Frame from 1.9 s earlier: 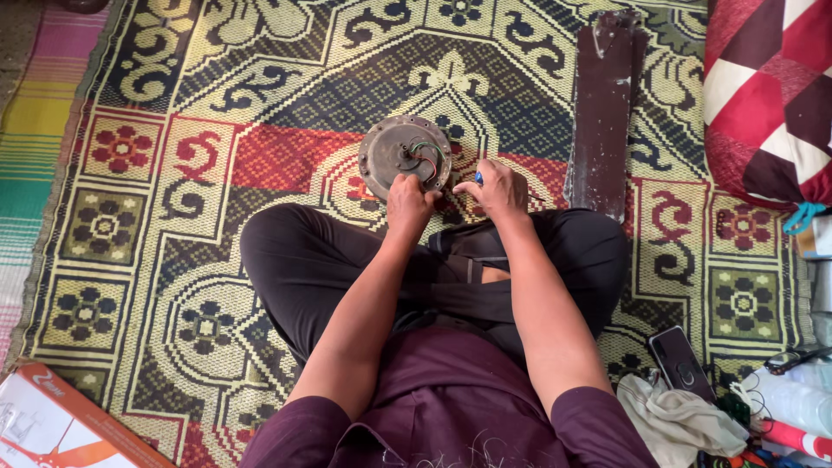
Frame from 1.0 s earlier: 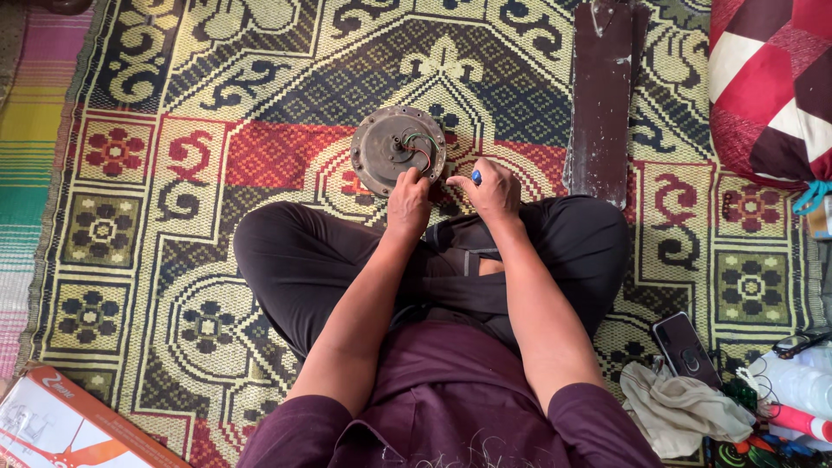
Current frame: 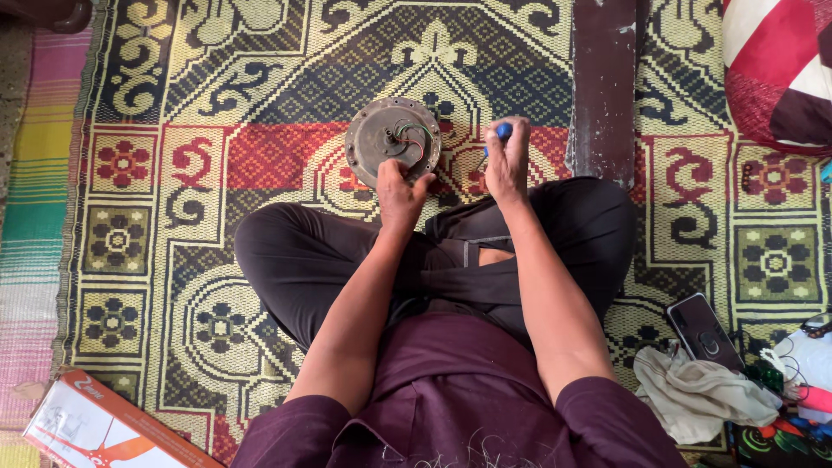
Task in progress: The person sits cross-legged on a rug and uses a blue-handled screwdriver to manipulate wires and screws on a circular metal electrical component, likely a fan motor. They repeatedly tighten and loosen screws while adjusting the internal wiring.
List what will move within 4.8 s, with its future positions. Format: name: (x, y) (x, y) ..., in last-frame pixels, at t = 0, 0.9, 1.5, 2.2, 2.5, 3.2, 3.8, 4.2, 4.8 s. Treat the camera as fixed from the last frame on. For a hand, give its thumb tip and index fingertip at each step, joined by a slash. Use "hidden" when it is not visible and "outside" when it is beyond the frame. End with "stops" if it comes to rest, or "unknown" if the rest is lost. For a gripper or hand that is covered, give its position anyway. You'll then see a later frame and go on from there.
blue-handled screwdriver: (499, 135) (439, 134) (416, 135) stops
left hand: (427, 176)/(406, 171) (425, 176)/(427, 163) (420, 165)/(421, 157) (420, 163)/(420, 157) (419, 164)/(421, 157) (420, 165)/(421, 156) (421, 165)/(419, 155) (411, 154)/(413, 142) (422, 152)/(419, 135)
right hand: (489, 130)/(493, 129) (435, 136)/(442, 103) (410, 137)/(418, 115) (394, 137)/(415, 127) (398, 137)/(413, 124) (403, 136)/(422, 124) (403, 141)/(421, 127) (401, 146)/(419, 129) (392, 147)/(425, 130)

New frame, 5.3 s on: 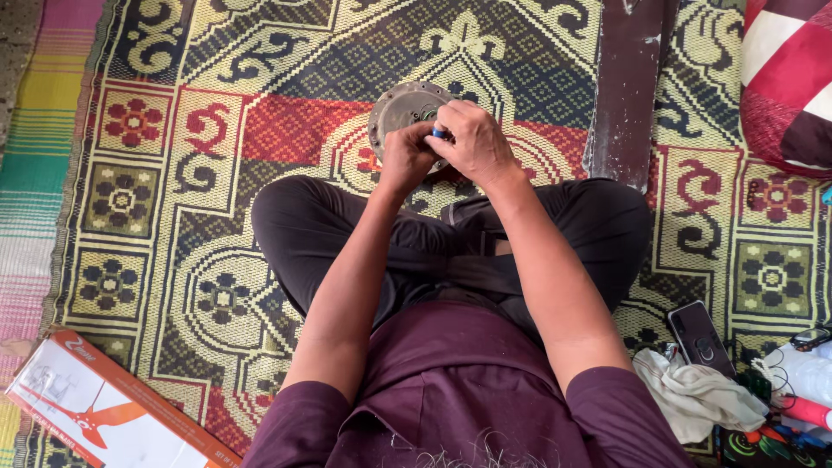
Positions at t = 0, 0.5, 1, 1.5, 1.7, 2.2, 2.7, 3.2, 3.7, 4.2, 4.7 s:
left hand: (440, 146)/(445, 131) (442, 149)/(442, 138) (443, 158)/(444, 150) (436, 154)/(434, 141) (437, 153)/(438, 142) (437, 147)/(435, 130) (443, 149)/(439, 125) (438, 144)/(443, 125) (442, 151)/(438, 147) (441, 143)/(432, 131) (440, 149)/(439, 138)
right hand: (431, 138)/(447, 130) (437, 134)/(427, 124) (437, 148)/(430, 134) (419, 149)/(429, 128) (430, 145)/(425, 128) (424, 141)/(442, 129) (432, 137)/(445, 132) (431, 133)/(435, 121) (421, 146)/(432, 137) (426, 140)/(443, 130) (436, 134)/(446, 126)

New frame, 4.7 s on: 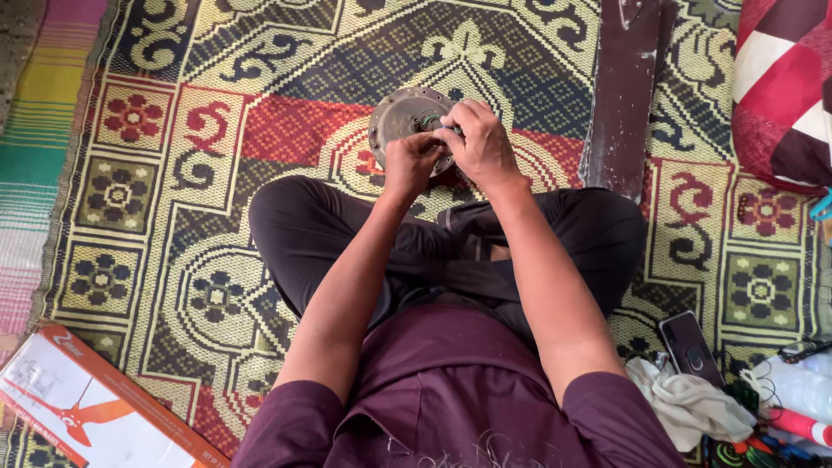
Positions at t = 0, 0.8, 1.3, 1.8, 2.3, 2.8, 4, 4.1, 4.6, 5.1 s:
round metal fan motor: (415, 133) (427, 128) (430, 130) (422, 130) (429, 130) stops
left hand: (441, 146)/(441, 134) (425, 162)/(427, 151) (428, 156)/(416, 132) (421, 157)/(414, 172) (427, 161)/(415, 171) (432, 160)/(420, 172) stops
right hand: (440, 131)/(450, 123) (470, 192)/(467, 180) (478, 190)/(464, 185) (474, 167)/(476, 158) (466, 157)/(470, 150) (465, 159)/(469, 152) (464, 157)/(465, 152) (466, 157)/(467, 152) (469, 158)/(468, 153) (466, 162)/(468, 159)

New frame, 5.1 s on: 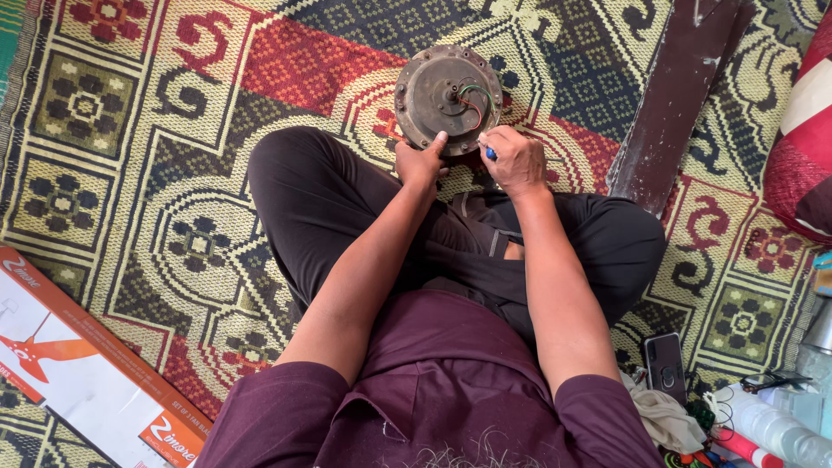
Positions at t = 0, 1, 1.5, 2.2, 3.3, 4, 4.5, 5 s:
blue-handled screwdriver: (490, 152) (492, 149) (490, 143) (486, 144) (490, 145) (488, 135) (494, 140) (502, 141)

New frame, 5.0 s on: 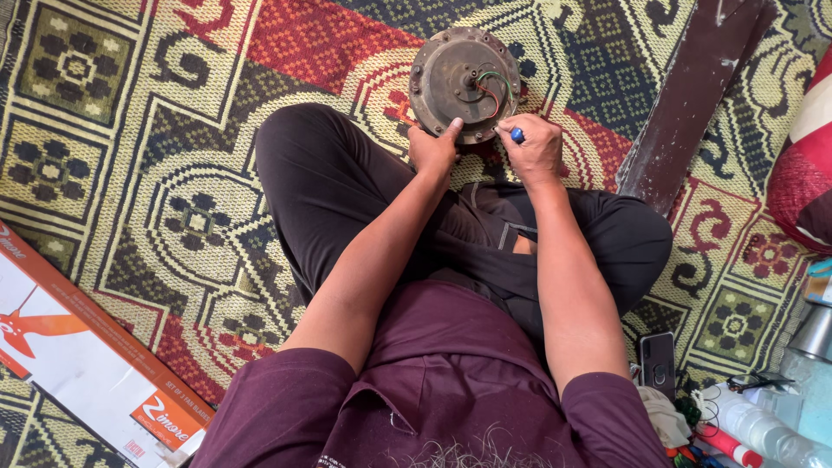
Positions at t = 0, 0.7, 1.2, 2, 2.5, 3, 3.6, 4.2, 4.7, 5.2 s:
blue-handled screwdriver: (515, 134) (502, 138) (501, 134) (501, 135) (500, 136) (496, 129) (505, 122) (505, 140) stops
left hand: (460, 121)/(431, 131) (460, 120)/(429, 130) (459, 121)/(430, 131) (462, 122)/(426, 132) (461, 122)/(426, 132) (460, 122)/(425, 130) (460, 113)/(420, 105) (489, 133)/(489, 125) stops

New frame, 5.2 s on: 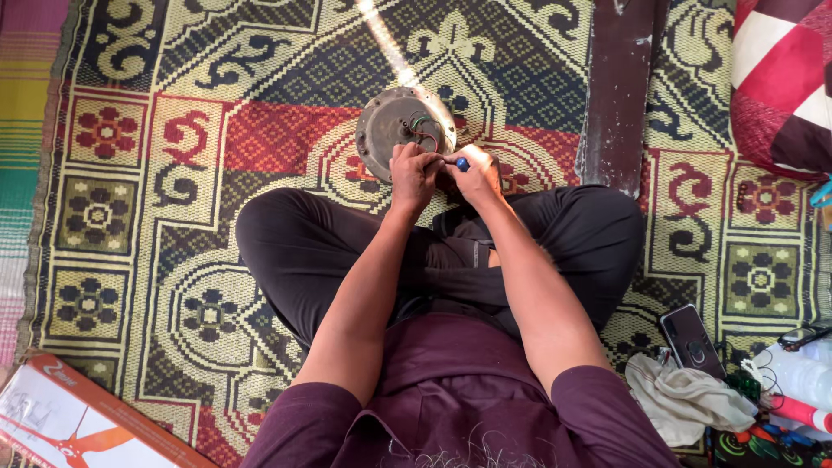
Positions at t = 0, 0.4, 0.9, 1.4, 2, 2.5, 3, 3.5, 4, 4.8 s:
right hand: (445, 165)/(450, 156) (447, 163)/(447, 157) (455, 159)/(454, 151) (456, 159)/(452, 153) (456, 159)/(455, 155) (443, 166)/(445, 154) (442, 166)/(443, 157) (444, 165)/(446, 157) (440, 152)/(440, 158) (428, 144)/(433, 154)

